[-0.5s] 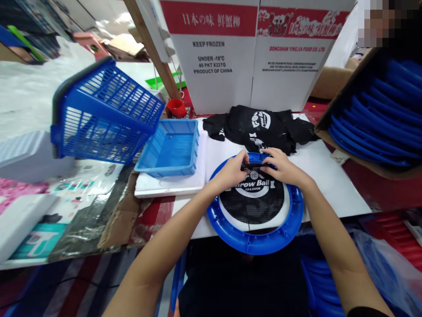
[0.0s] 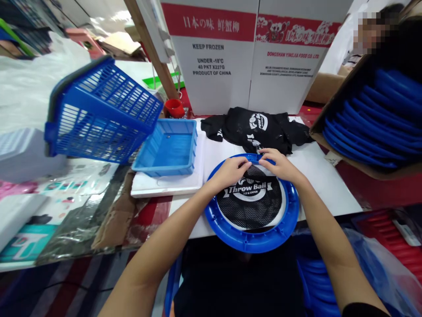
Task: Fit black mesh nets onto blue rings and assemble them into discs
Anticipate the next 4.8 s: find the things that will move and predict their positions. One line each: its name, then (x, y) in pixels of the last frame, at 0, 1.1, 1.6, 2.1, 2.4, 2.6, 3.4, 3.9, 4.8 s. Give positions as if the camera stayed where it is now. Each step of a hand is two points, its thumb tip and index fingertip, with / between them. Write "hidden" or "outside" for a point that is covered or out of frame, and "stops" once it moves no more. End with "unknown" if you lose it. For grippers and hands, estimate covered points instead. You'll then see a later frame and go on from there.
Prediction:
left hand: (250, 163)/(249, 170) (237, 164)/(253, 160) (236, 167)/(250, 162) (235, 167)/(250, 160) (235, 168)/(248, 159) (235, 168)/(248, 160) (236, 161)/(244, 156) (245, 221)/(253, 207) (256, 225)/(260, 212)
right hand: (259, 160)/(259, 164) (255, 159)/(255, 162) (254, 158)/(254, 161) (251, 157)/(252, 161) (252, 157)/(253, 160) (252, 157)/(253, 160) (258, 160)/(255, 157) (264, 222)/(259, 223) (268, 225)/(259, 220)

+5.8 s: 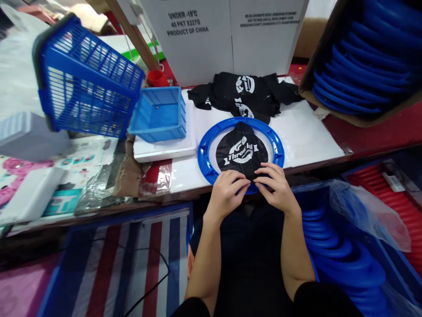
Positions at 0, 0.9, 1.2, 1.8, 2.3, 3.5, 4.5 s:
blue plastic ring: (241, 155) (241, 154) (240, 156) (240, 155) (240, 155) (251, 156) (243, 170)
left hand: (248, 182)/(251, 184) (249, 182)/(251, 184) (231, 172)/(233, 174) (228, 160)/(228, 159) (226, 159)/(228, 159) (230, 145)/(242, 140) (232, 137)/(238, 140)

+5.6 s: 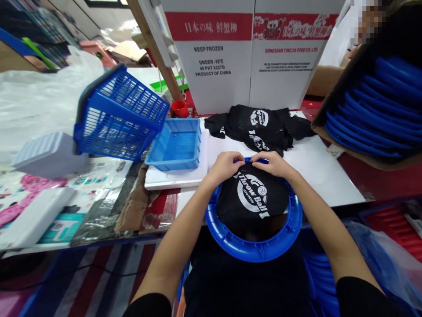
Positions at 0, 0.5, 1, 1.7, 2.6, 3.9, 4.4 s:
blue plastic ring: (253, 209) (253, 209) (254, 208) (254, 208) (254, 208) (267, 194) (261, 223)
black Throw Ball mesh net: (252, 194) (252, 195) (252, 194) (252, 194) (252, 194) (265, 189) (262, 217)
left hand: (242, 163)/(245, 164) (242, 162)/(245, 161) (242, 161)/(245, 161) (241, 162)/(245, 160) (241, 162)/(246, 160) (242, 169)/(240, 168) (241, 227)/(227, 237)
right hand: (253, 164)/(250, 164) (253, 163)/(251, 164) (253, 162)/(252, 163) (253, 162)/(250, 163) (254, 161)/(252, 163) (287, 206)/(290, 201) (273, 193)/(273, 193)

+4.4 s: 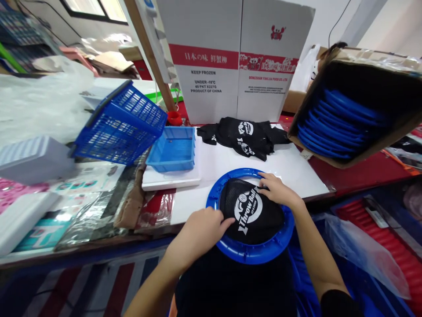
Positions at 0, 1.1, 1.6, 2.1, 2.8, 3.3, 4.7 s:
left hand: (233, 216)/(221, 228) (247, 180)/(245, 179) (245, 177)/(245, 178) (244, 175)/(245, 176) (242, 181)/(240, 182) (236, 182)/(234, 182) (238, 175)/(239, 173)
right hand: (259, 190)/(259, 190) (252, 178)/(254, 177) (252, 173)/(251, 173) (251, 172)/(251, 173) (255, 172)/(255, 174) (264, 175)/(259, 174) (255, 171)/(254, 171)

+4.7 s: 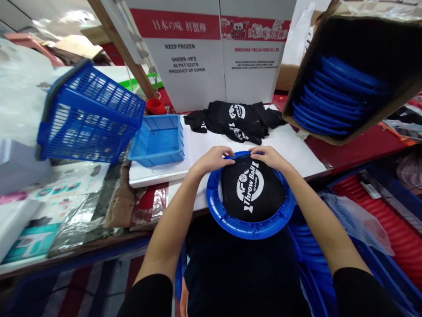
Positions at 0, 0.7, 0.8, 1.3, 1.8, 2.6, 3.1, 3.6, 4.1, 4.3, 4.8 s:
blue plastic ring: (251, 195) (254, 198) (254, 199) (249, 203) (242, 204) (243, 204) (242, 202) stops
black Throw Ball mesh net: (251, 188) (255, 191) (255, 192) (250, 194) (245, 196) stops
left hand: (233, 161)/(233, 160) (240, 170)/(244, 161) (240, 169)/(243, 162) (238, 164)/(240, 166) (242, 166)/(243, 166) (235, 170)/(231, 170) (235, 168)/(230, 167) (234, 165)/(230, 165) (233, 162)/(228, 162) stops
right hand: (251, 156)/(249, 156) (250, 158)/(250, 159) (250, 159)/(250, 159) (249, 160)/(249, 160) (248, 160)/(249, 161) (250, 159)/(252, 162) (248, 159)/(250, 161) (248, 158)/(250, 160) (241, 159)/(239, 162) stops

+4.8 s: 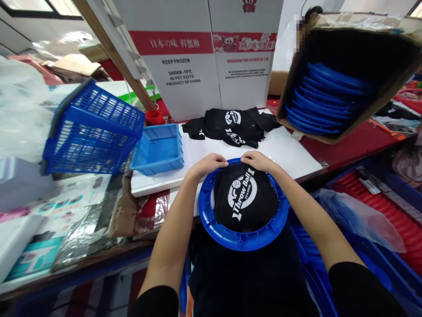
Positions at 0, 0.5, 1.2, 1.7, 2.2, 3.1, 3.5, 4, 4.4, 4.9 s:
blue plastic ring: (243, 203) (243, 203) (243, 202) (243, 202) (252, 200) (246, 191) stops
black Throw Ball mesh net: (244, 196) (245, 196) (245, 194) (245, 194) (252, 194) (249, 186) (248, 187) (249, 188) (249, 185) (248, 184)
left hand: (230, 164)/(227, 167) (229, 163)/(226, 166) (228, 163)/(228, 165) (229, 163)/(227, 166) (229, 159)/(229, 162) (238, 169)/(233, 166) (238, 171)/(233, 167) (238, 173)/(233, 167) (227, 162)/(230, 163) (226, 159)/(229, 161)
right hand: (240, 159)/(239, 163) (240, 160)/(241, 163) (232, 159)/(236, 164) (234, 160)/(238, 164) (249, 164)/(246, 163) (256, 167)/(256, 165) (247, 169)/(245, 164) (250, 167)/(248, 166) (249, 167)/(251, 164) (250, 155)/(249, 156)

